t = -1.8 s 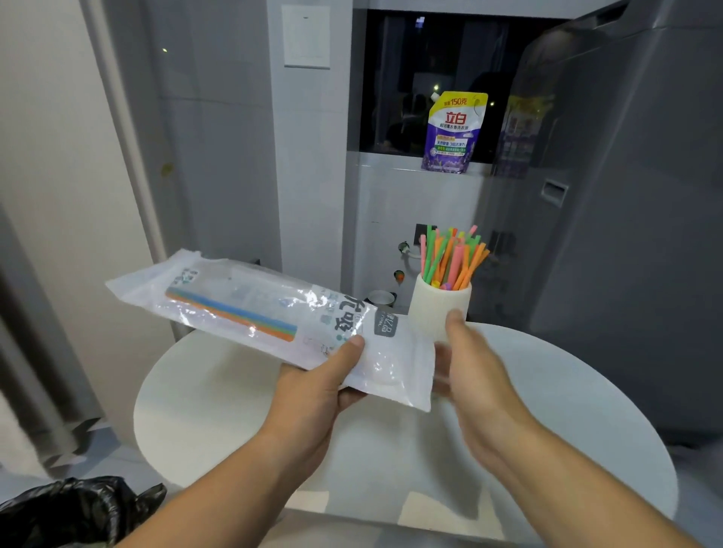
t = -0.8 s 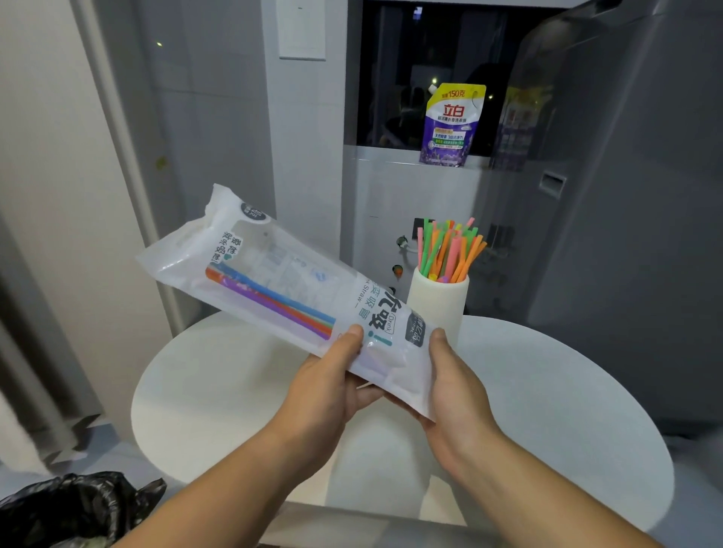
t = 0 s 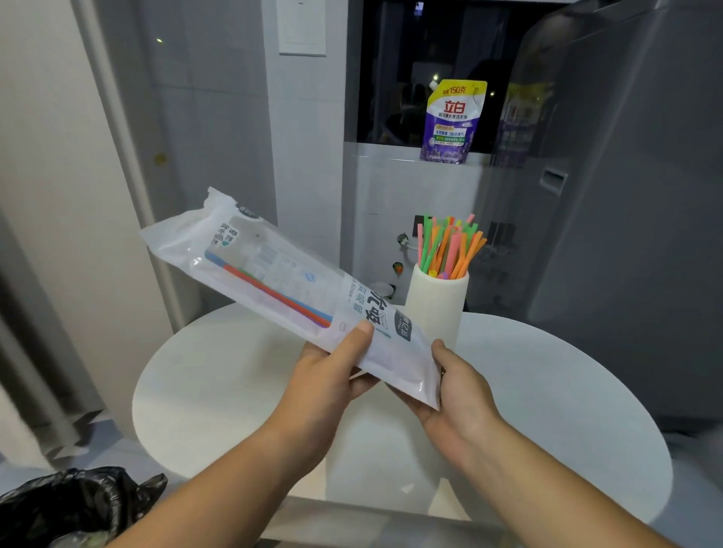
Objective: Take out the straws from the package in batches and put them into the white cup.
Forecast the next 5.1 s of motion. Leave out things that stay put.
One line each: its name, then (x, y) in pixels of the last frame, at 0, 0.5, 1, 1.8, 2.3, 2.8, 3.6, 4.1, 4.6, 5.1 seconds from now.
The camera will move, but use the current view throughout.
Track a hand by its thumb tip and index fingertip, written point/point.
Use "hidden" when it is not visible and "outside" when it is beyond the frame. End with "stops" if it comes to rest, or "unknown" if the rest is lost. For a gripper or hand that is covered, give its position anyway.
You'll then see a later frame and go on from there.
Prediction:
white plastic straw package: (296, 294) (267, 259) (261, 301) (261, 323) (269, 325) (263, 325) (241, 324) (248, 324) stops
bunch of blue, red, green and orange straws: (307, 312) (314, 305) (288, 315) (417, 319) (448, 331) (426, 319) (594, 192) (583, 167) (562, 160) (540, 155)
thick purple straw: (302, 319) (309, 317) hidden hidden hidden hidden (245, 341) stops
left hand: (366, 325)/(373, 303) (368, 327)/(378, 304) (364, 326)/(366, 303) (347, 323)/(348, 304) (356, 325)/(359, 305) (351, 324)/(353, 305) (333, 324)/(332, 305) (340, 327)/(342, 308) stops
right hand: (430, 341)/(406, 340) (416, 346)/(395, 352) (420, 330)/(411, 356) (445, 304)/(436, 301) (420, 310)/(399, 310) (450, 300)/(435, 309) (614, 149)/(605, 182) (576, 126)/(573, 156) (551, 126)/(556, 145) (525, 117)/(532, 135)

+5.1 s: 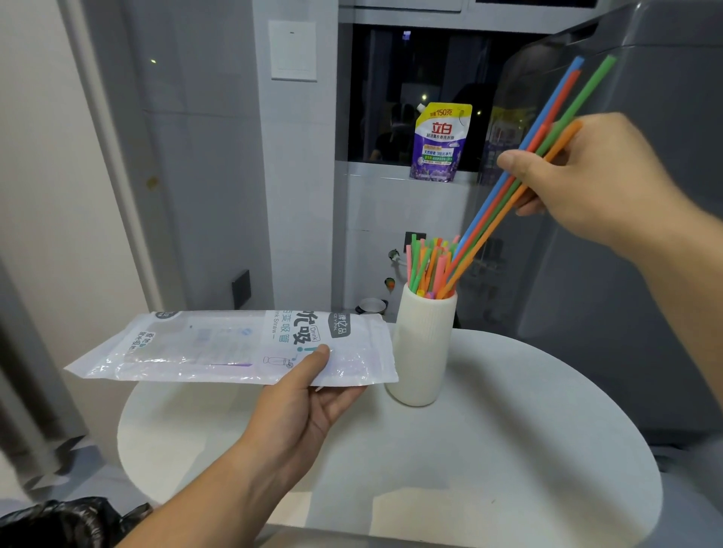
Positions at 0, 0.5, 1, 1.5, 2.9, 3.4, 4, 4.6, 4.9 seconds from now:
white plastic straw package: (239, 348) (241, 347) (242, 347) (243, 347) (293, 280) (250, 339) (266, 338) (270, 338) (272, 337)
bunch of blue, red, green and orange straws: (520, 183) (502, 186) (482, 206) (454, 239) (440, 273) stops
thick purple straw: (239, 365) (241, 364) (242, 365) (241, 364) (351, 369) (414, 340) (526, 246) (484, 232) (479, 231)
left hand: (332, 349)/(333, 329) (332, 349)/(335, 329) (333, 349)/(335, 329) (333, 349)/(335, 331) (357, 362)/(357, 343) (321, 341)/(322, 324) (332, 348)/(333, 331) (336, 349)/(336, 332) (338, 351)/(339, 332)
right hand: (504, 148)/(511, 164) (487, 152)/(495, 167) (464, 180)/(471, 185) (429, 242)/(444, 243) (400, 386)/(373, 398) (474, 315)/(467, 321) (566, 195)/(569, 206) (495, 183)/(506, 165) (483, 179)/(494, 165)

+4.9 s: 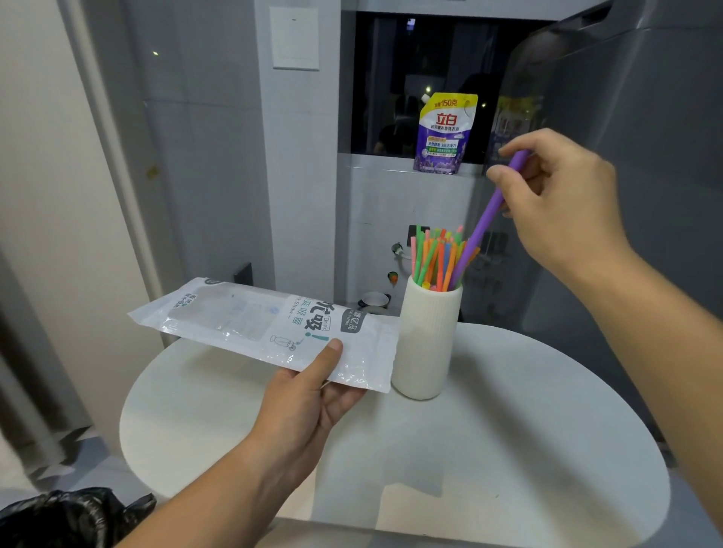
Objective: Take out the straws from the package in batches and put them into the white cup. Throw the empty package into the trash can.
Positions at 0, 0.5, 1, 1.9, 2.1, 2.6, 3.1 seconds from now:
white plastic straw package: (273, 329) (274, 330) (274, 329) (285, 322) (220, 356) outside outside
thick purple straw: (486, 220) (470, 237) (466, 250) (459, 274) (459, 274) hidden hidden
left hand: (341, 343)/(341, 325) (342, 343)/(343, 326) (341, 342)/(344, 325) (335, 346)/(347, 329) (265, 381)/(290, 357) outside outside
right hand: (491, 166)/(502, 152) (469, 181)/(473, 171) (447, 257)/(457, 222) (406, 318)/(394, 329) (338, 350)/(320, 357) (84, 516)/outside outside

